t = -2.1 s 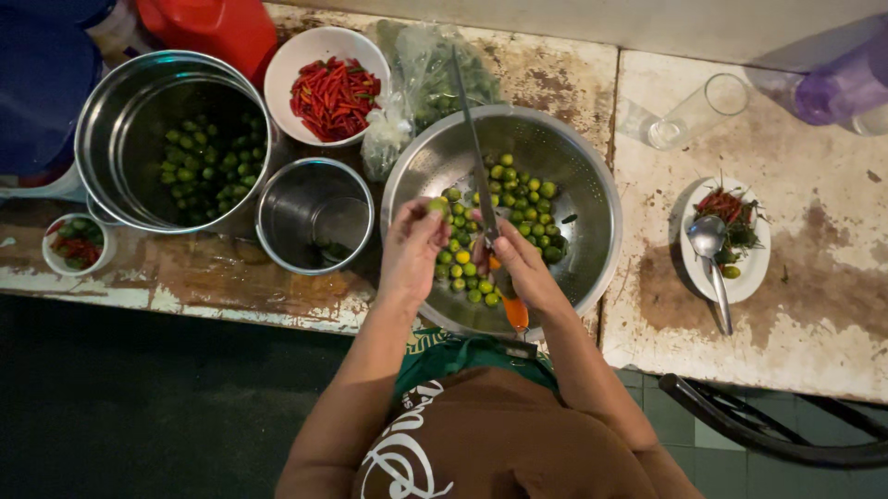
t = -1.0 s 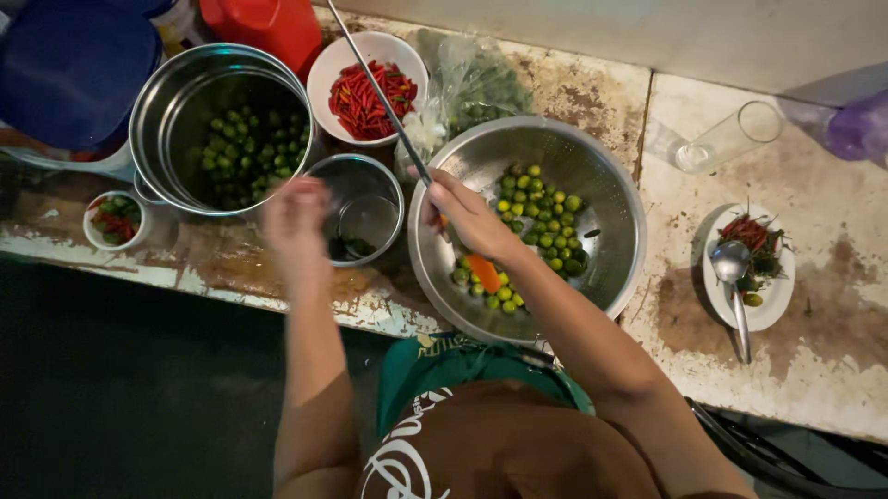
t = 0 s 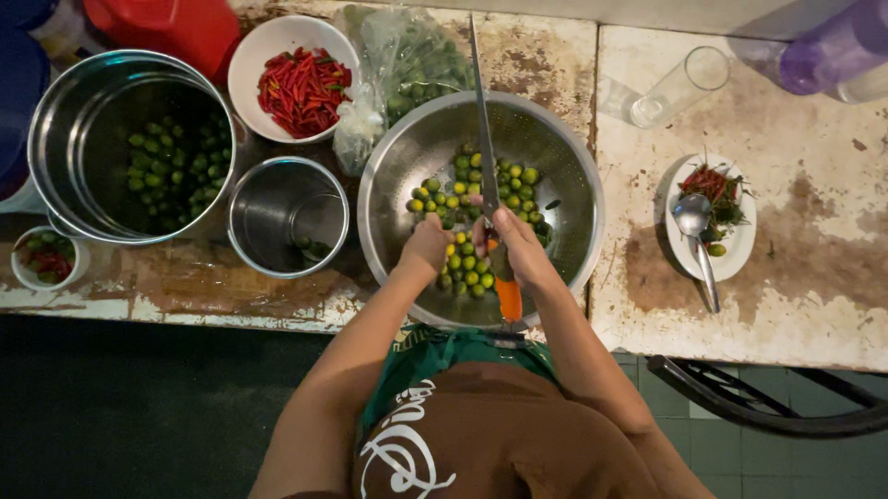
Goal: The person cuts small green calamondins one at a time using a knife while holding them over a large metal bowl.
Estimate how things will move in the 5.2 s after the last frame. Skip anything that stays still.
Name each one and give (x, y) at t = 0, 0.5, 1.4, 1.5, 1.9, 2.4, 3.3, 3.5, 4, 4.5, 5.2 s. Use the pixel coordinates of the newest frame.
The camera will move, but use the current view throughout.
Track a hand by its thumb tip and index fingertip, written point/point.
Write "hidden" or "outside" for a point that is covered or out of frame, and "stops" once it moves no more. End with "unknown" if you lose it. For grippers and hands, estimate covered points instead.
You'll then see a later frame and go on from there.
long knife with orange handle: (488, 173) (487, 187) (432, 201) (431, 200) (451, 189) (430, 182) (458, 178) (461, 177) (434, 193) (435, 199) (427, 193)
yellow calamondin: hidden (459, 202) (459, 202) (459, 202) (463, 212) (318, 207) (334, 214) stops
left hand: (441, 248)/(448, 244) (455, 212)/(458, 198) (450, 212)/(455, 199) (449, 211)/(456, 199) (460, 224)/(454, 207) (332, 210)/(307, 192) (451, 253)/(446, 237) (454, 224)/(450, 200) (454, 218)/(449, 190) (455, 219)/(445, 194) (448, 218)/(435, 195)
right hand: (500, 208)/(473, 197) (497, 227)/(484, 195) (473, 248)/(472, 200) (474, 247)/(471, 201) (471, 232)/(468, 204) (458, 233)/(444, 197) (478, 227)/(466, 200) (479, 223)/(467, 198) (467, 244)/(466, 194) (465, 245)/(463, 195) (462, 243)/(454, 192)

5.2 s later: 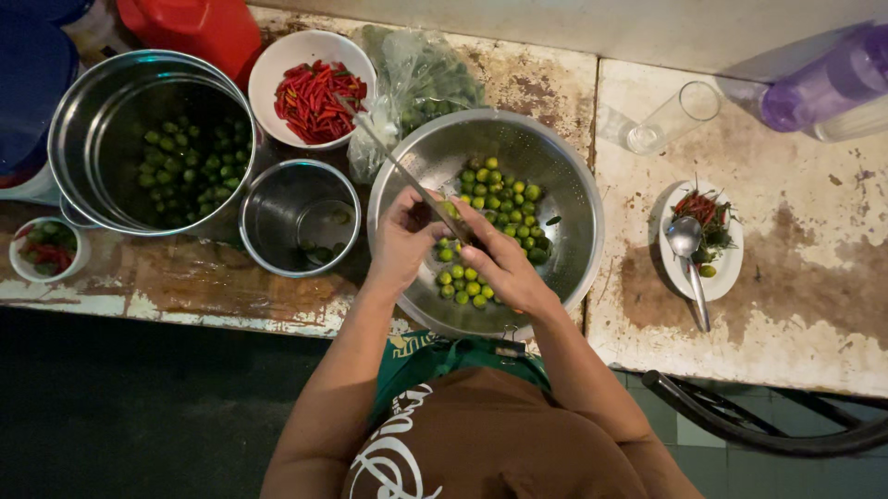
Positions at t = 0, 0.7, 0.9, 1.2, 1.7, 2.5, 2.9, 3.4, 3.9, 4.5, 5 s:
long knife with orange handle: (430, 202) (433, 189) (434, 191) (447, 181) (437, 180) (466, 176) (462, 178) (465, 181) (428, 206) (473, 190) (476, 187)
green calamondin: (447, 209) (452, 203) (450, 204) (444, 208) (428, 213) (419, 214) (418, 213) (420, 218) (423, 212) (411, 209) (393, 213)
left hand: (449, 228)/(438, 205) (448, 217)/(439, 202) (453, 221)/(443, 201) (449, 222)/(442, 201) (428, 225)/(424, 205) (428, 231)/(414, 195) (423, 228)/(418, 196) (408, 226)/(415, 207) (427, 223)/(421, 203) (420, 226)/(398, 195) (402, 227)/(388, 202)
right hand: (463, 252)/(456, 203) (464, 242)/(462, 201) (463, 235)/(460, 201) (469, 223)/(458, 210) (468, 224)/(445, 212) (482, 228)/(452, 202) (479, 232)/(448, 207) (480, 238)/(452, 207) (452, 257)/(436, 213) (486, 243)/(456, 213) (488, 235)/(459, 211)

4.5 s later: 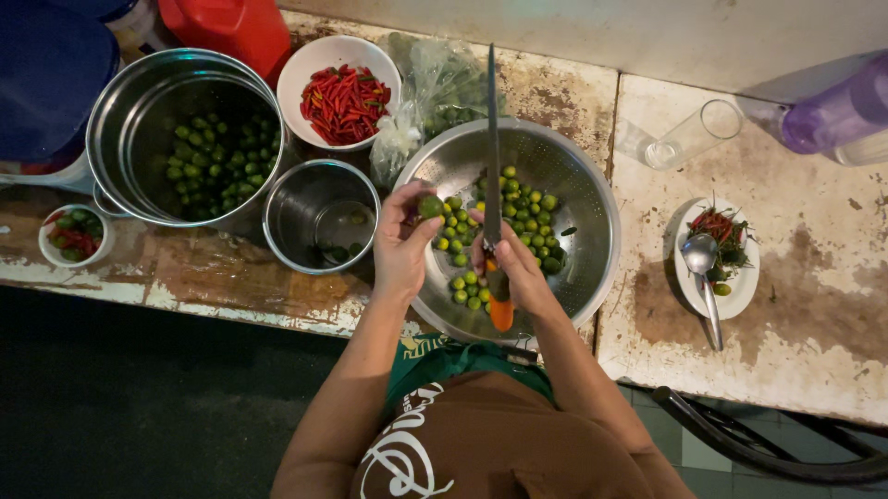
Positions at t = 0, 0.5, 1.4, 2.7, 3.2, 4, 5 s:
long knife with orange handle: (494, 191) (496, 188) (506, 192) (460, 202) (459, 204) (445, 207) (477, 191)
left hand: (438, 224)/(419, 192) (421, 223)/(409, 199) (433, 224)/(435, 203) (477, 224)/(474, 200) (476, 228)/(475, 201) (460, 222)/(463, 204) (467, 232)/(468, 211)
right hand: (504, 244)/(474, 214) (506, 236)/(477, 212) (513, 227)/(495, 209) (491, 255)/(497, 200) (491, 260)/(500, 201) (487, 258)/(489, 206) (509, 234)/(485, 223)

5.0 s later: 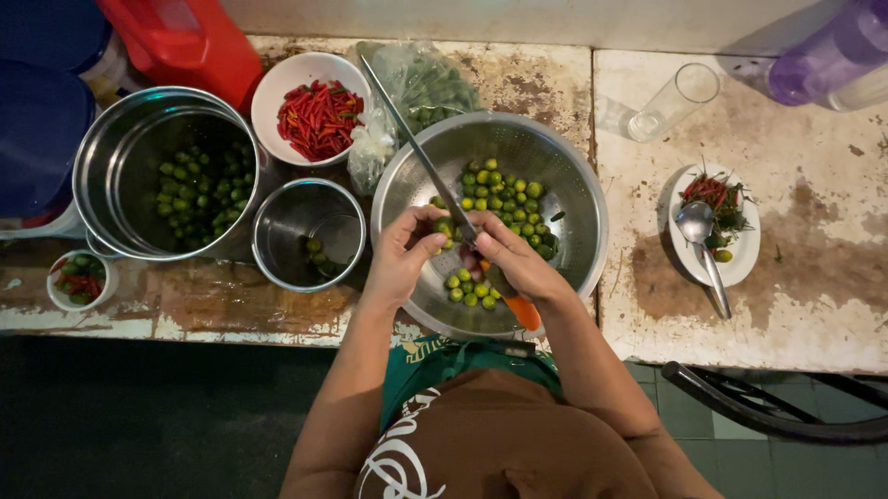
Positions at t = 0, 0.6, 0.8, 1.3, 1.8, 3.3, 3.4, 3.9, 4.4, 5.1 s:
long knife with orange handle: (445, 195) (483, 174) (479, 176) (485, 182) (472, 217) (437, 201) (444, 195) (456, 184) (479, 177) (506, 177)
green calamondin: hidden hidden hidden hidden (463, 207) (463, 214) (468, 213) (418, 200) (349, 232) hidden
left hand: (443, 237)/(442, 216) (344, 217)/(327, 197) (417, 221)/(417, 208) (445, 243)/(449, 233) (461, 220)/(455, 197) (455, 221)/(458, 208) (459, 223)/(461, 212) (418, 211)/(417, 198) (394, 220)/(390, 192) (433, 227)/(429, 216)
right hand: (482, 235)/(460, 225) (496, 221)/(485, 192) (492, 222)/(480, 192) (498, 223)/(489, 194) (477, 238)/(473, 199) (471, 243)/(470, 210) (472, 238)/(470, 211) (479, 227)/(459, 204) (496, 219)/(477, 195) (514, 219)/(497, 194)

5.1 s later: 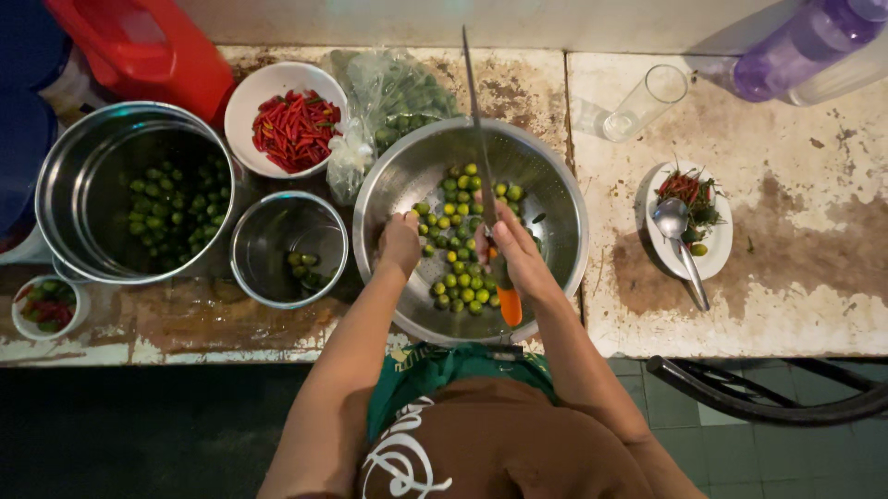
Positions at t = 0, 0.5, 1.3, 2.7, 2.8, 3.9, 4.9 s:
long knife with orange handle: (487, 182) (463, 186) (483, 174) (418, 211) (430, 202) (474, 195) (490, 181)
yellow-green calamondin: hidden (447, 202) (446, 210) (443, 214) (447, 210) (326, 217) hidden
left hand: (417, 233)/(414, 222) (450, 216)/(449, 192) (443, 220)/(445, 198) (435, 224)/(437, 205) (443, 224)/(441, 208) (334, 222)/(326, 201) (439, 245)/(439, 231)
right hand: (496, 223)/(479, 199) (478, 226)/(463, 205) (498, 240)/(479, 201) (465, 254)/(455, 211) (466, 250)/(458, 211) (489, 226)/(475, 200) (504, 222)/(485, 197)

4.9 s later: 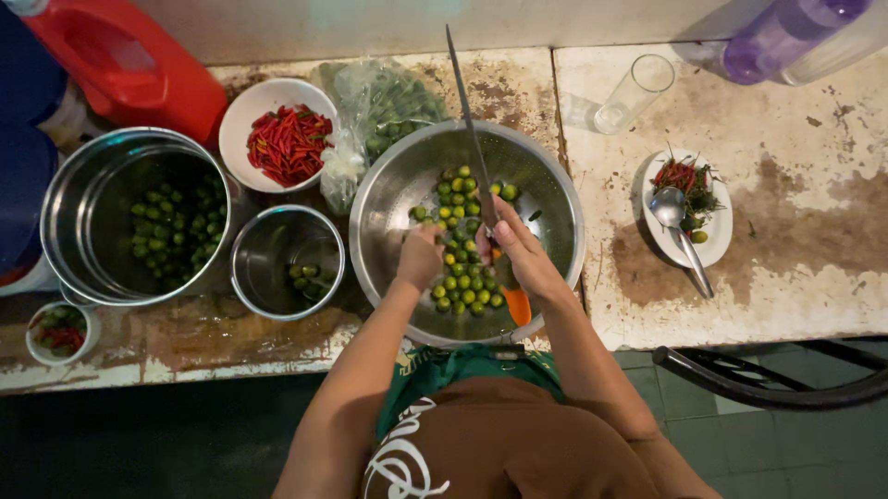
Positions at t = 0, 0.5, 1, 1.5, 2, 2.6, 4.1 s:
long knife with orange handle: (483, 180) (452, 201) (410, 212) (469, 232) (618, 157) (806, 269) (567, 168)
green calamondin: hidden (444, 206) (441, 216) (452, 218) (558, 204) (760, 245) hidden
left hand: (441, 246)/(440, 232) (439, 218)/(435, 202) (443, 230)/(434, 208) (455, 229)/(446, 208) (545, 220)/(560, 194) (750, 253)/(772, 234) (515, 210)/(528, 197)
right hand: (498, 221)/(479, 197) (469, 237)/(455, 203) (457, 255)/(453, 204) (474, 249)/(463, 205) (545, 218)/(554, 200) (744, 261)/(745, 253) (551, 203)/(547, 185)

